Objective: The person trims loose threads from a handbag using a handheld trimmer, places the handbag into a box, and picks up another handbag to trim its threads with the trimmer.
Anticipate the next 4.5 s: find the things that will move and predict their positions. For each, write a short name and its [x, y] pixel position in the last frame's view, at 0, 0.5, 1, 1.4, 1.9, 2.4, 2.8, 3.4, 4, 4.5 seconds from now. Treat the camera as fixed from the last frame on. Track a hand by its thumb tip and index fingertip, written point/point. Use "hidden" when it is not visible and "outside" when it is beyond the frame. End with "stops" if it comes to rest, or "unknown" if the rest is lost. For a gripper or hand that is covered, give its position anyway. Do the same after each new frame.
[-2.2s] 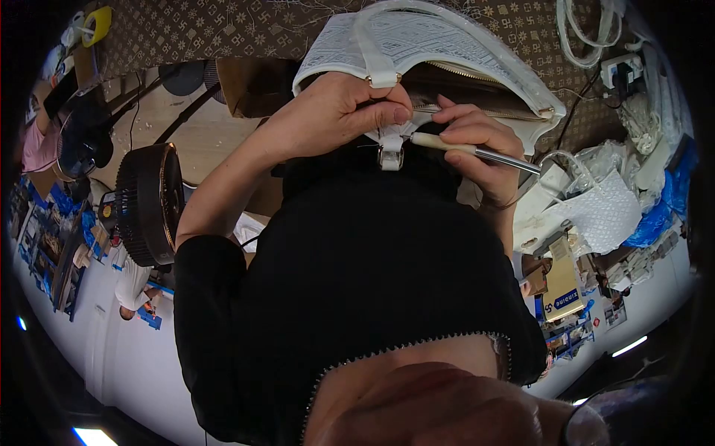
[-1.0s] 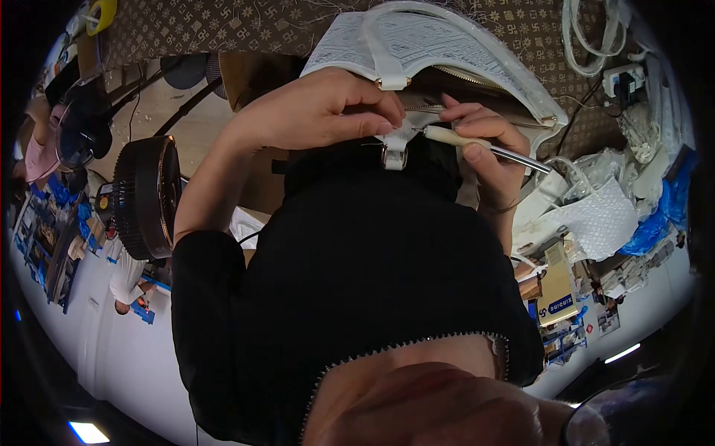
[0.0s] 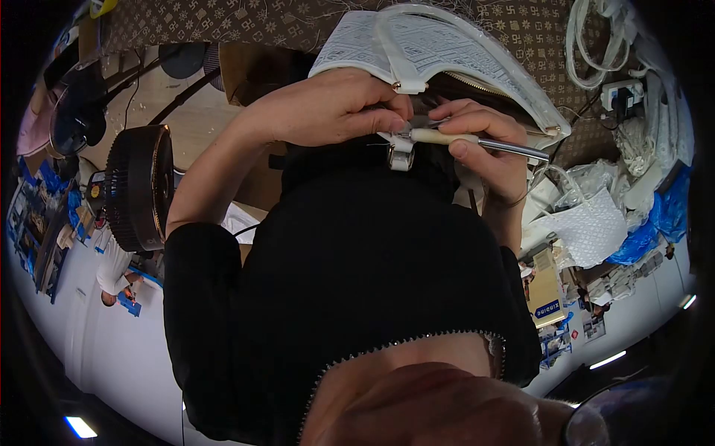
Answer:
white patterned handbag: [441, 74] [439, 74] [438, 74] [439, 75] [452, 66] [453, 59] [452, 58] [450, 53] [446, 52] [443, 52]
corded pen-shaped thread trimmer: [477, 143] [475, 141] [473, 139] [474, 139] [511, 127] [507, 123] [502, 122] [492, 113] stops
left hand: [404, 129]/[400, 122] [407, 127]/[402, 122] [406, 129]/[402, 123] [407, 127]/[404, 120] [353, 86]/[355, 77] [384, 87]/[405, 73] [399, 95]/[407, 93] [399, 94]/[398, 89] [403, 96]/[400, 88] [404, 99]/[399, 89]
right hand: [450, 151]/[443, 128] [447, 150]/[441, 128] [445, 148]/[440, 128] [444, 147]/[439, 126] [499, 129]/[484, 105] [484, 122]/[475, 102] [485, 122]/[470, 101] [466, 115]/[454, 95] [464, 113]/[450, 96] [461, 120]/[453, 99]

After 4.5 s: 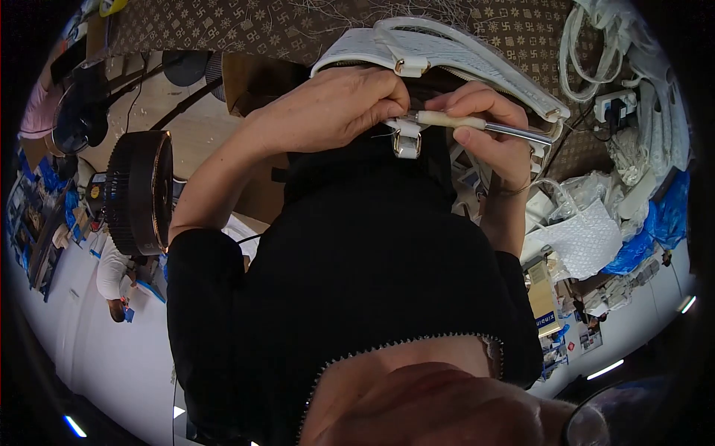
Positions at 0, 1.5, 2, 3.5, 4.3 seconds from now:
white patterned handbag: [440, 69] [412, 77] [409, 76] stops
corded pen-shaped thread trimmer: [483, 126] [509, 143] [486, 141] [480, 140] [476, 137]
left hand: [402, 113]/[397, 104] [391, 131]/[394, 120] [395, 134]/[394, 120] [390, 134]/[394, 128] [390, 134]/[392, 127]
right hand: [456, 134]/[448, 114] [484, 161]/[477, 142] [461, 156]/[451, 141] [453, 154]/[444, 139] [449, 150]/[442, 136]

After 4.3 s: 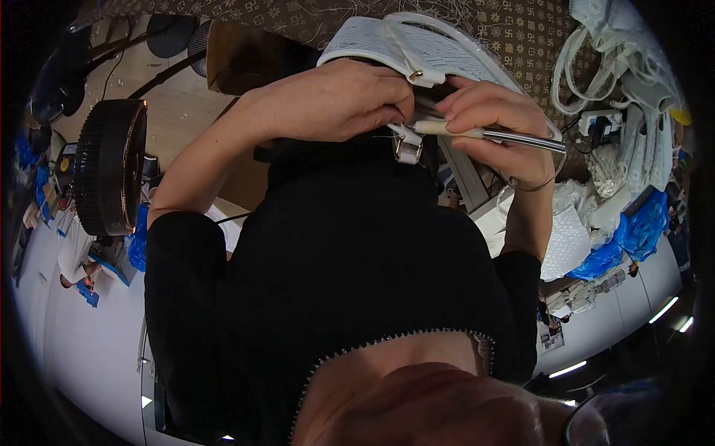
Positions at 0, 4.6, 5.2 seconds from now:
white patterned handbag: [425, 62] [508, 75] [510, 71]
corded pen-shaped thread trimmer: [486, 134] [575, 187] [534, 186]
left hand: [397, 119]/[399, 113] [518, 138]/[513, 126] [513, 142]/[509, 131]
right hand: [457, 143]/[453, 128] [567, 184]/[575, 172] [529, 170]/[536, 164]

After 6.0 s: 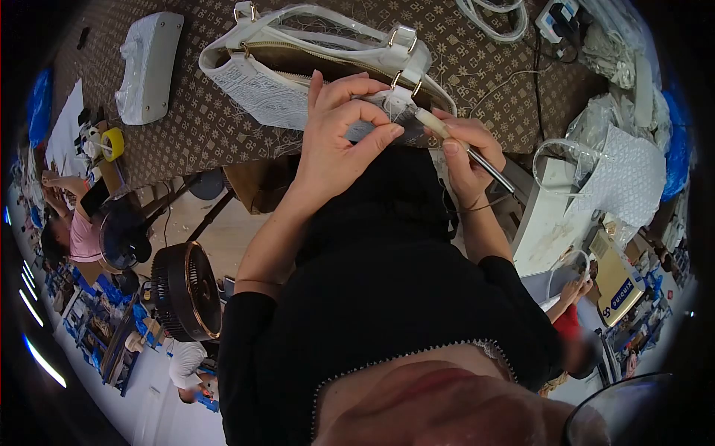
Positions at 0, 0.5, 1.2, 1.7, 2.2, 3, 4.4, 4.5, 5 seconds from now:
white patterned handbag: [315, 87] [315, 87] [313, 85] [312, 84] [310, 85] [311, 89] [279, 102] [279, 99] [278, 96]
corded pen-shaped thread trimmer: [465, 147] [464, 148] [452, 158] [438, 159] [436, 159] [442, 166] [305, 123] stops
right hand: [442, 140]/[443, 127] [440, 141]/[441, 126] [429, 151]/[434, 136] [412, 148]/[420, 135] [409, 147]/[418, 133] [418, 155]/[425, 143] [281, 122]/[282, 103] [280, 122]/[280, 102] [277, 121]/[277, 98]

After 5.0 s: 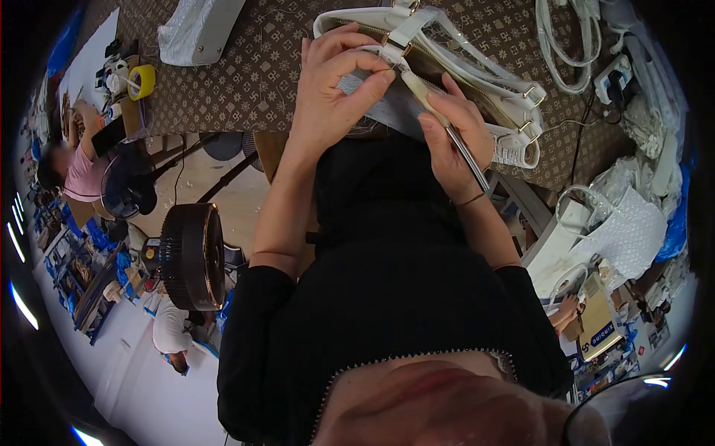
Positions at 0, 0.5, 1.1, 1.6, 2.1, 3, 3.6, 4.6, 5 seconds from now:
white patterned handbag: [422, 91] [421, 94] [421, 95] [420, 96] [419, 95] [418, 93] [419, 94] [421, 118] [300, 53]
corded pen-shaped thread trimmer: [447, 126] [446, 128] [445, 128] [436, 134] [421, 127] [421, 125] [422, 127] [529, 223] [588, 179]
left hand: [389, 82]/[384, 71] [387, 85]/[382, 75] [386, 85]/[381, 75] [373, 76]/[367, 69] [369, 76]/[368, 69] [370, 75]/[370, 69] [365, 78]/[365, 72] [384, 90]/[377, 25] [212, 103]/[194, 86]
right hand: [416, 116]/[429, 96] [415, 119]/[426, 99] [413, 119]/[426, 98] [405, 125]/[417, 109] [392, 121]/[405, 99] [391, 120]/[404, 95] [393, 121]/[406, 96] [523, 249]/[540, 201] [594, 196]/[597, 149]

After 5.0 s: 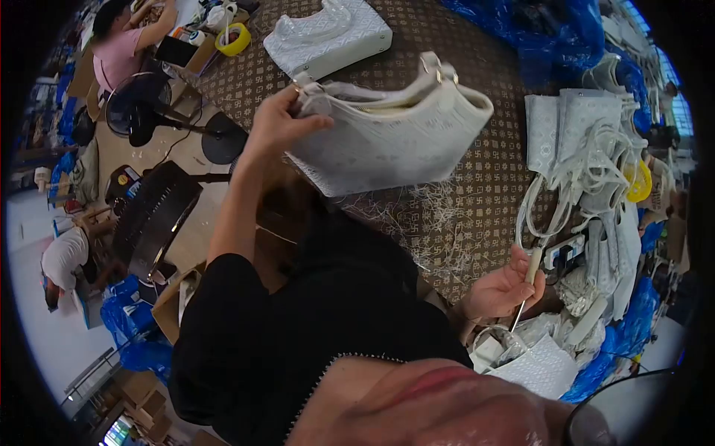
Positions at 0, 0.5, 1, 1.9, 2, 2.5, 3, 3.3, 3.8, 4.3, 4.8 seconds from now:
white patterned handbag: [385, 139] [279, 247] [214, 400] [184, 316] [184, 316] [184, 316] [184, 316] hidden hidden hidden hidden
corded pen-shaped thread trimmer: [527, 285] [498, 213] [432, 201] [461, 189] [469, 182] [491, 204] [563, 270] [537, 258] [491, 245] [487, 255] [489, 254]
white quilt-patterned handbag: [328, 39] [328, 39] [328, 39] [328, 39] [328, 39] [325, 40] [409, 144] [382, 203] [406, 218] [427, 218] [428, 224]
left hand: [331, 125]/[324, 100] [241, 278]/[224, 270] [206, 407]/[202, 414] [270, 102]/[272, 105] [278, 68]/[281, 77] [299, 61]/[291, 52] [337, 135]/[346, 122] [340, 156]/[346, 150] [335, 170]/[343, 166] [369, 139]/[379, 140] [218, 250]/[256, 217]
right hand: [529, 294]/[536, 272] [515, 214]/[491, 188] [445, 201]/[413, 174] [472, 184]/[451, 162] [480, 179]/[464, 156] [505, 202]/[494, 181] [572, 281]/[572, 257] [546, 256]/[541, 237] [500, 237]/[488, 223] [494, 243]/[484, 231] [496, 244]/[487, 231]

